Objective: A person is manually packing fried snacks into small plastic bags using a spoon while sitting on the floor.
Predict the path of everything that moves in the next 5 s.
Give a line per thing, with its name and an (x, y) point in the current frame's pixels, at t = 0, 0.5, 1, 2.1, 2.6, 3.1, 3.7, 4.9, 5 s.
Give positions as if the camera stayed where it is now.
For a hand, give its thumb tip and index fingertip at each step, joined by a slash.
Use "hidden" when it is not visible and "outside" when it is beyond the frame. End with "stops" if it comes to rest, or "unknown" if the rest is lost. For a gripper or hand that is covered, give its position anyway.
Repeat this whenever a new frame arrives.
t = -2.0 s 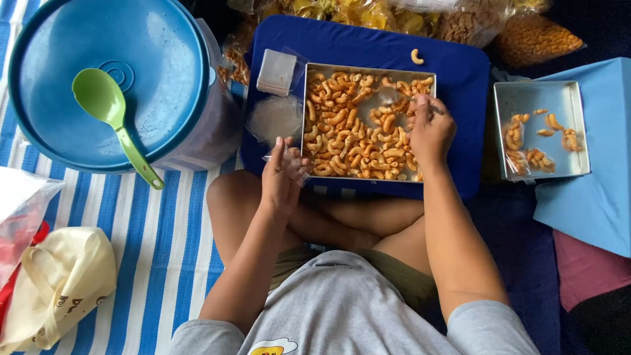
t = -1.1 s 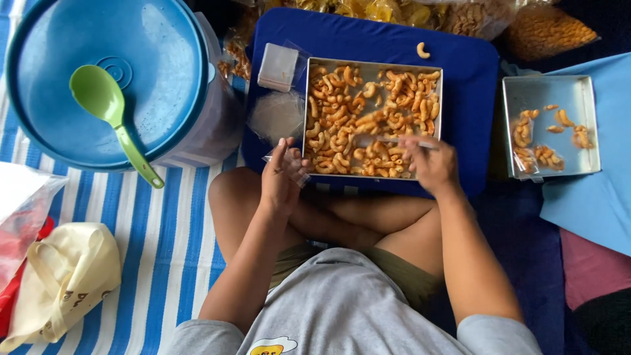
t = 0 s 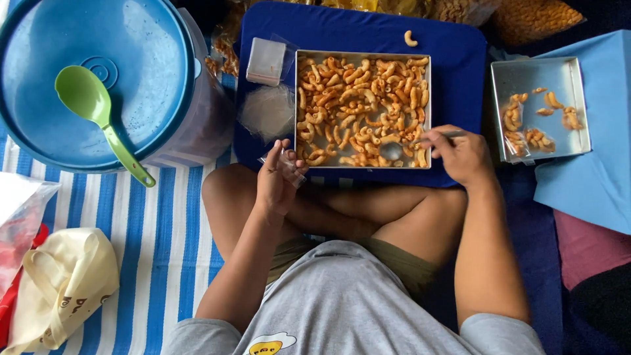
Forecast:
small metal spoon: (419, 143) (438, 143) (403, 145) (369, 146) (422, 140) (388, 142) (395, 143) (384, 143) (375, 141)
small clear plastic bag: (288, 169) (292, 171) (296, 167) (336, 146) (319, 139) (309, 137) (324, 138) (298, 136) (299, 137)
left hand: (275, 141)/(286, 141) (279, 144)/(289, 144) (286, 139)/(295, 139) (303, 126)/(333, 121) (279, 124)/(308, 116) (271, 123)/(299, 115) (291, 120)/(321, 110) (255, 125)/(292, 111) (257, 127)/(291, 113)
right hand: (429, 133)/(425, 138) (452, 125)/(447, 139) (418, 133)/(406, 142) (379, 135)/(375, 145) (451, 126)/(433, 134) (413, 136)/(397, 140) (422, 128)/(405, 138) (400, 134)/(390, 138) (393, 137)/(381, 140)

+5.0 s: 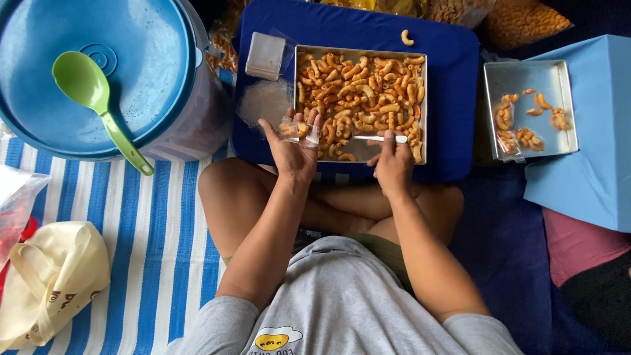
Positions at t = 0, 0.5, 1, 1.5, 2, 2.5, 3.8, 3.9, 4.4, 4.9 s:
small metal spoon: (373, 138) (400, 132) (388, 135) (411, 120) (421, 118) (415, 136) (384, 141) (387, 138) (381, 140) (364, 145)
small clear plastic bag: (299, 133) (308, 132) (336, 132) (365, 130) (362, 130) (304, 124) (286, 133) stops
left hand: (258, 121)/(291, 110) (269, 118)/(301, 110) (306, 115)/(337, 107) (351, 131)/(352, 120) (346, 128)/(354, 122) (292, 128)/(291, 118) (271, 136)/(274, 130) stops
right hand: (391, 134)/(379, 137) (428, 126)/(411, 130) (406, 124)/(396, 132) (436, 109)/(421, 115) (450, 109)/(436, 114) (443, 126)/(426, 135) (410, 129)/(392, 137) (416, 126)/(396, 135) (399, 135)/(386, 138) (390, 135)/(373, 143)

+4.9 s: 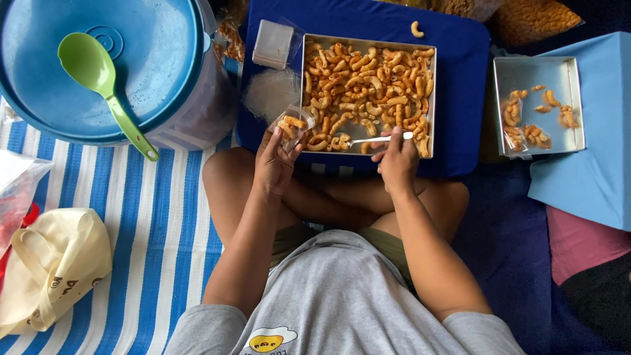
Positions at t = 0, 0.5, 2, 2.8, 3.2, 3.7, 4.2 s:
small metal spoon: (373, 140) (413, 110) (396, 122) (413, 113) hidden hidden hidden
small clear plastic bag: (294, 126) (318, 130) (344, 142) (346, 142) (353, 146) stops
left hand: (276, 129)/(280, 124) (304, 132)/(305, 120) (330, 129)/(346, 117) (315, 126)/(345, 116) (330, 129)/(351, 120) (337, 131)/(350, 122) (359, 139)/(347, 124)
right hand: (400, 130)/(382, 138) (453, 92)/(425, 104) (424, 102)/(406, 116) (395, 108)/(395, 111) (381, 134)/(386, 128) (388, 128)/(392, 128) (381, 137)/(386, 142)

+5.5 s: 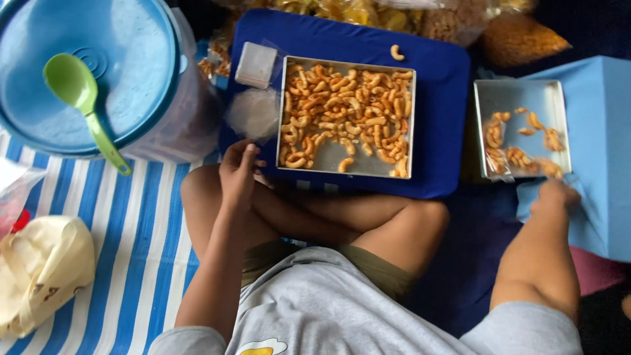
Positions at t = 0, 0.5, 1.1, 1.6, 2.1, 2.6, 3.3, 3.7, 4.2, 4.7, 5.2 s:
small metal spoon: hidden (546, 193) hidden hidden hidden (350, 193) (354, 193) (353, 190) (360, 167) (367, 145) (374, 123)
small clear plastic bag: hidden (255, 113) (256, 113) (312, 153) (318, 156) (313, 157) (322, 170) (314, 169) (325, 173) (328, 174) (272, 152)
left hand: (251, 149)/(250, 142) (255, 140)/(251, 122) (256, 121)/(259, 122) (294, 149)/(303, 177) (317, 170)/(308, 147) (297, 151)/(300, 174) (307, 159)/(311, 176) (288, 151)/(308, 184) (335, 194)/(317, 143) (322, 184)/(317, 170) (272, 162)/(261, 152)
right hand: (550, 188)/(557, 191) (538, 187)/(534, 193) (504, 155)/(509, 155) (315, 153)/(310, 154) (316, 158)/(324, 169) (317, 154)/(312, 169) (315, 170)/(320, 158) (317, 173)/(326, 169) (334, 170)/(346, 170) (326, 180)/(331, 149) (382, 116)/(369, 107)

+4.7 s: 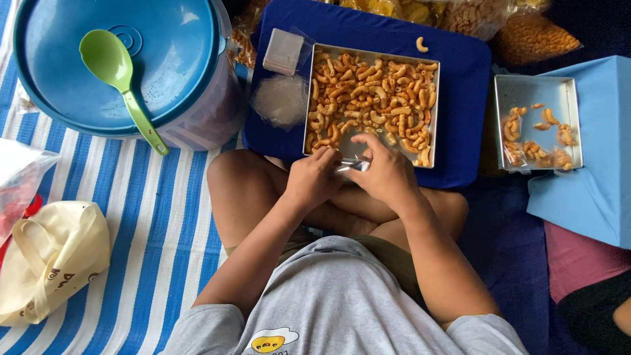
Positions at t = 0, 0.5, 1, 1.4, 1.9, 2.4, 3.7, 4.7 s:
small metal spoon: (393, 136) (400, 116) (398, 126) (402, 118) hidden hidden (419, 101) (426, 111)
small clear plastic bag: (349, 166) (293, 143) (291, 142) (295, 142) (295, 144) (296, 144) (298, 146) (351, 124)
left hand: (341, 176)/(338, 162) (292, 153)/(283, 142) (288, 151)/(281, 142) (292, 152)/(284, 140) (295, 153)/(285, 141) (293, 152)/(285, 140) (296, 154)/(287, 141) (348, 140)/(341, 118)
right hand: (349, 171)/(354, 141) (409, 109)/(395, 100) (411, 122)/(397, 119) (400, 122)/(396, 98) (423, 133)/(422, 112) (417, 126)/(417, 108) (437, 101)/(425, 101) (453, 94)/(430, 104)

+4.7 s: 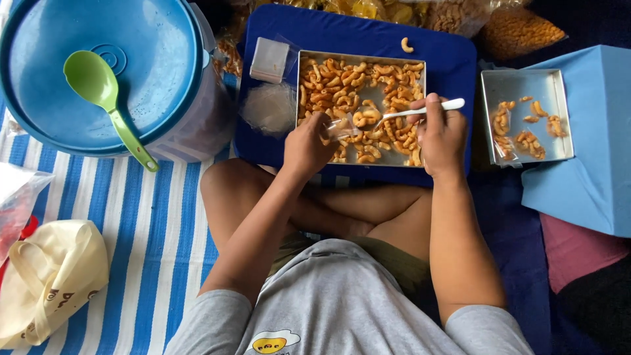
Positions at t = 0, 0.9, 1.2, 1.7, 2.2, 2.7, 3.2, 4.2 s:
small metal spoon: (409, 112) (413, 83) (395, 109) (408, 102) (381, 111) (374, 120) (376, 126) (405, 85)
small clear plastic bag: (338, 128) (308, 125) (308, 124) (329, 125) (347, 129) (339, 128) (341, 131) (303, 122)
left hand: (337, 144)/(328, 123) (315, 139)/(302, 125) (314, 138)/(300, 126) (330, 141)/(316, 125) (350, 145)/(338, 125) (346, 142)/(336, 124) (346, 142)/(336, 124) (294, 133)/(297, 119)
right hand: (433, 94)/(413, 105) (430, 75)/(418, 83) (405, 97)/(392, 108) (432, 87)/(413, 98) (378, 100)/(373, 113) (388, 108)/(378, 113) (385, 118)/(375, 122) (420, 78)/(411, 84)

